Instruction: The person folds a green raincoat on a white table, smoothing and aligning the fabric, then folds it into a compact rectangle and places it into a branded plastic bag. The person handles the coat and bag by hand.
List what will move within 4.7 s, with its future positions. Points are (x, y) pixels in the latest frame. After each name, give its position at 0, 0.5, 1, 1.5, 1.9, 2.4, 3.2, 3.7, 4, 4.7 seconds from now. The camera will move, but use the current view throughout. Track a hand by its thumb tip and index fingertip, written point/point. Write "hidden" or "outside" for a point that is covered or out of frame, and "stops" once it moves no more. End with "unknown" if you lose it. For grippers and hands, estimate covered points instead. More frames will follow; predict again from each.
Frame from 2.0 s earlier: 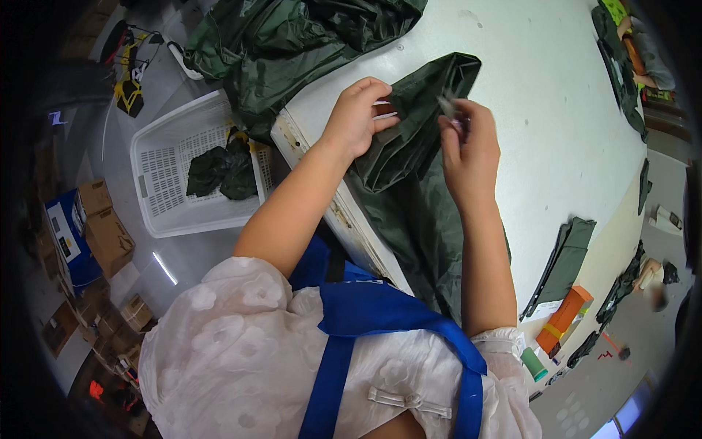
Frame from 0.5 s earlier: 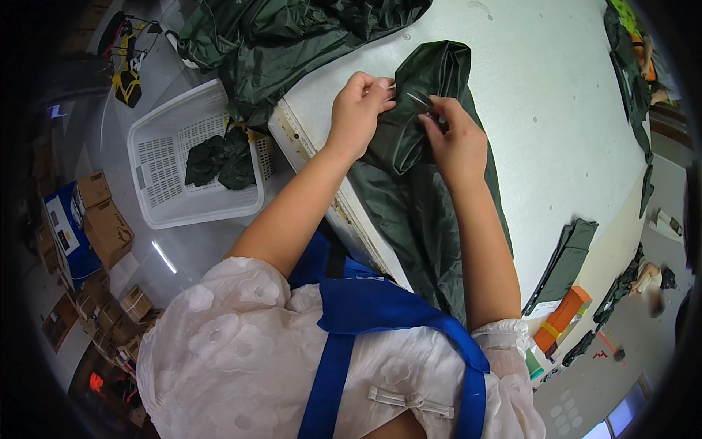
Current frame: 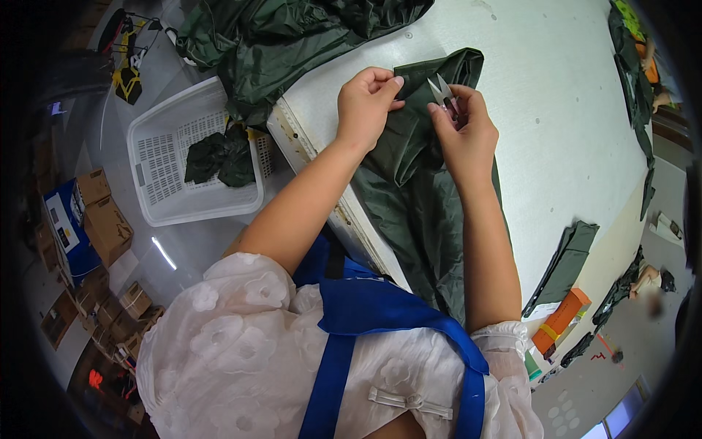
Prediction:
dark green raincoat: (422, 198) (426, 199) (424, 198) (421, 198) (430, 177) (450, 207) (441, 196) (414, 188) (418, 189) (414, 200)
pink thread snips: (448, 99) (440, 82) (450, 95) (420, 100) (523, 122) stops
left hand: (399, 79)/(395, 79) (410, 84)/(409, 83) (396, 83)/(395, 86) (393, 83)/(392, 82) (336, 56)/(301, 32) (354, 104)/(333, 83) (384, 179)/(400, 148) (325, 95)/(313, 70) (330, 102)/(336, 93) (354, 161)/(361, 153)
right hand: (432, 107)/(449, 92) (434, 92)/(444, 63) (440, 107)/(452, 80) (434, 114)/(437, 93) (499, 152)/(527, 135) (426, 276)/(432, 264) (423, 248)/(439, 225) (408, 93)/(393, 67) (392, 57)/(378, 48) (417, 117)/(411, 109)

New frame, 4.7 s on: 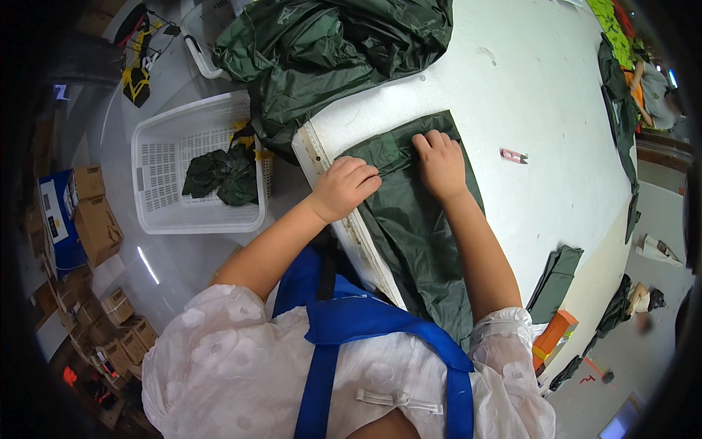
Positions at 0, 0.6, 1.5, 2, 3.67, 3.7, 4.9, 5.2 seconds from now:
dark green raincoat: (417, 225) (408, 220) (451, 202) (470, 247) (464, 342) (464, 344) (459, 344) (452, 343)
left hand: (369, 186)/(377, 179) (344, 167)/(350, 149) (365, 197)/(375, 191) (412, 295)/(427, 282) (448, 341)/(463, 327) (449, 344)/(464, 329) (440, 306)/(457, 287) (430, 300)/(449, 283)
right hand: (424, 151)/(420, 144) (415, 149)/(418, 143) (370, 131)/(411, 142) (405, 148)/(407, 147) (475, 384)/(478, 376) (478, 385)/(479, 377) (471, 401)/(474, 395) (461, 400)/(463, 394)

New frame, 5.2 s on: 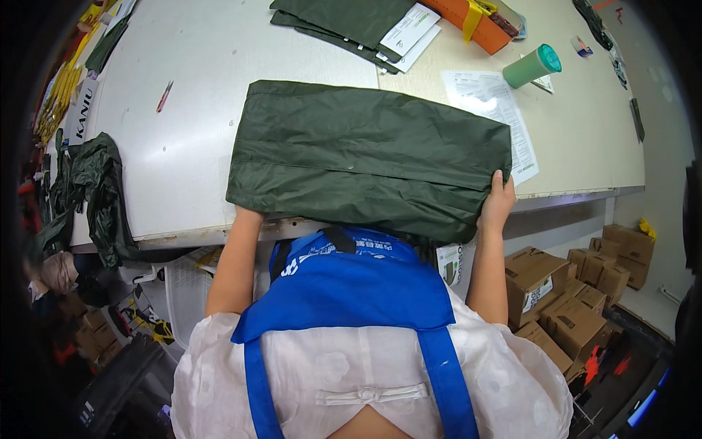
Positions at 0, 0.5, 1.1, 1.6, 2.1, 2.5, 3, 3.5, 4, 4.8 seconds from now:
dark green raincoat: (369, 159) (348, 160) (324, 148) (324, 152) (336, 153) (336, 154) (339, 148) (342, 151) (338, 152) (317, 159)
left hand: (280, 180)/(268, 155) (273, 194)/(263, 170) (220, 195)/(233, 176) (218, 187)/(227, 172) (193, 203)/(201, 190) (269, 196)/(252, 163) (361, 218)/(378, 198) (436, 221)/(439, 215) (249, 118)/(244, 95) (251, 172)/(243, 146)
right hand: (497, 173)/(495, 164) (472, 154)/(475, 157) (458, 123)/(460, 127) (461, 127)/(463, 133) (461, 136)/(465, 143) (452, 214)/(467, 186) (462, 172)/(461, 169) (460, 164)/(460, 161) (449, 102)/(466, 103) (418, 142)/(433, 119)

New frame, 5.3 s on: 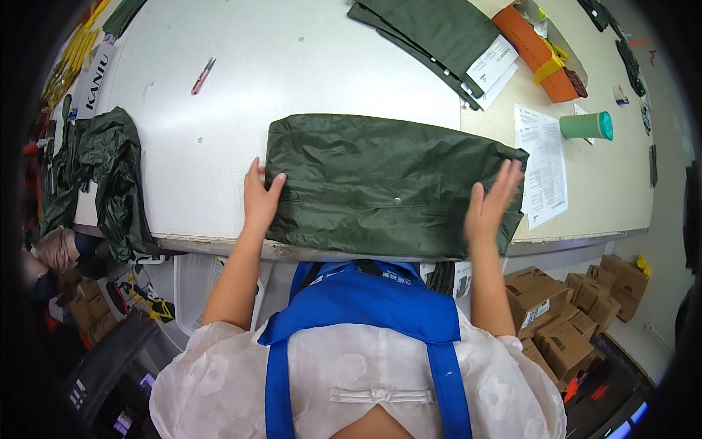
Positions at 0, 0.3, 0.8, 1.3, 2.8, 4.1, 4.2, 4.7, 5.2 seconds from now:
dark green raincoat: (386, 187) (390, 194) (470, 200) (474, 195) (371, 180) (362, 179) (347, 180) (353, 182) (327, 235)
left hand: (286, 177)/(266, 159) (289, 177)/(291, 153) (429, 215)/(417, 169) (433, 229)/(412, 181) (326, 205)/(354, 201) (370, 223)/(366, 217) (373, 219)/(371, 217) (381, 231)/(387, 230) (305, 204)/(300, 169)
right hand: (476, 187)/(501, 161) (417, 182)/(409, 158) (443, 186)/(433, 167) (513, 260)/(505, 253) (427, 174)/(421, 178) (413, 178)/(412, 152) (396, 190)/(401, 158) (388, 235)/(397, 175) (401, 261)/(380, 215)

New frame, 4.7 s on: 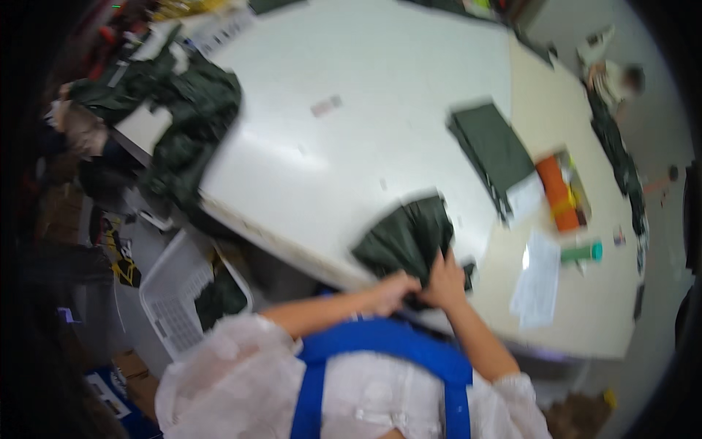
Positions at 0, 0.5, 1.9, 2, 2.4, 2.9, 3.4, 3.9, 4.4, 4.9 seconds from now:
dark green raincoat: (411, 241) (385, 267) (504, 290) (510, 284) (481, 273) (394, 290) (438, 271) (425, 267) (422, 292) (426, 264)
green branded packaging bag: (497, 154) (497, 154) (503, 147) (502, 152) (402, 220) (403, 207) (409, 197) (388, 200) (401, 203) (431, 195)
left hand: (419, 284)/(423, 285) (385, 235)/(383, 212) (494, 184)/(507, 177) (484, 180)/(496, 177) (360, 249)/(375, 243) (368, 240)/(391, 230) (393, 260)/(409, 246) (405, 252)/(414, 236) (435, 256)/(442, 252) (400, 258)/(391, 215)
right hand: (418, 292)/(443, 248) (433, 306)/(430, 266) (500, 327)/(504, 316) (506, 321)/(510, 309) (479, 302)/(486, 293) (431, 327)/(438, 311) (442, 299)/(453, 293) (433, 293)/(445, 270) (434, 283)/(447, 257) (435, 268)/(438, 265)

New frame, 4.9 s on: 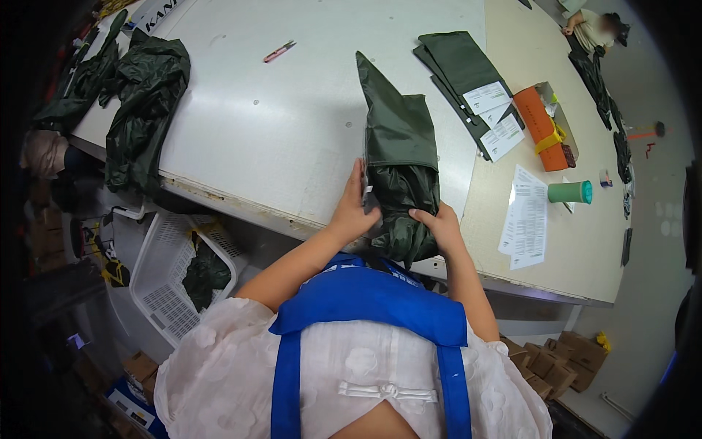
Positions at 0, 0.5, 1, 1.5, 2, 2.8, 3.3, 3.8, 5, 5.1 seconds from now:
dark green raincoat: (403, 209) (415, 215) (409, 199) (393, 216) (392, 218) (387, 233) stops
green branded packaging bag: (399, 132) (420, 137) (421, 131) (398, 147) (390, 150) (391, 165) (386, 157) stops
left hand: (373, 205)/(356, 159) (366, 205)/(382, 178) (378, 216)/(379, 202) (353, 203)/(361, 196) (367, 210)/(368, 173) (359, 225)/(357, 186) (372, 205)/(380, 179) (379, 204)/(375, 174) (362, 229)/(362, 196) (364, 225)/(364, 197)
right hand: (413, 212)/(416, 208) (430, 189)/(424, 185) (431, 171)/(424, 171) (401, 190)/(415, 195) (425, 194)/(426, 192) (395, 188)/(400, 169) (383, 181)/(386, 159) (380, 168)/(386, 153) (381, 164)/(390, 151) (378, 172)/(386, 157)

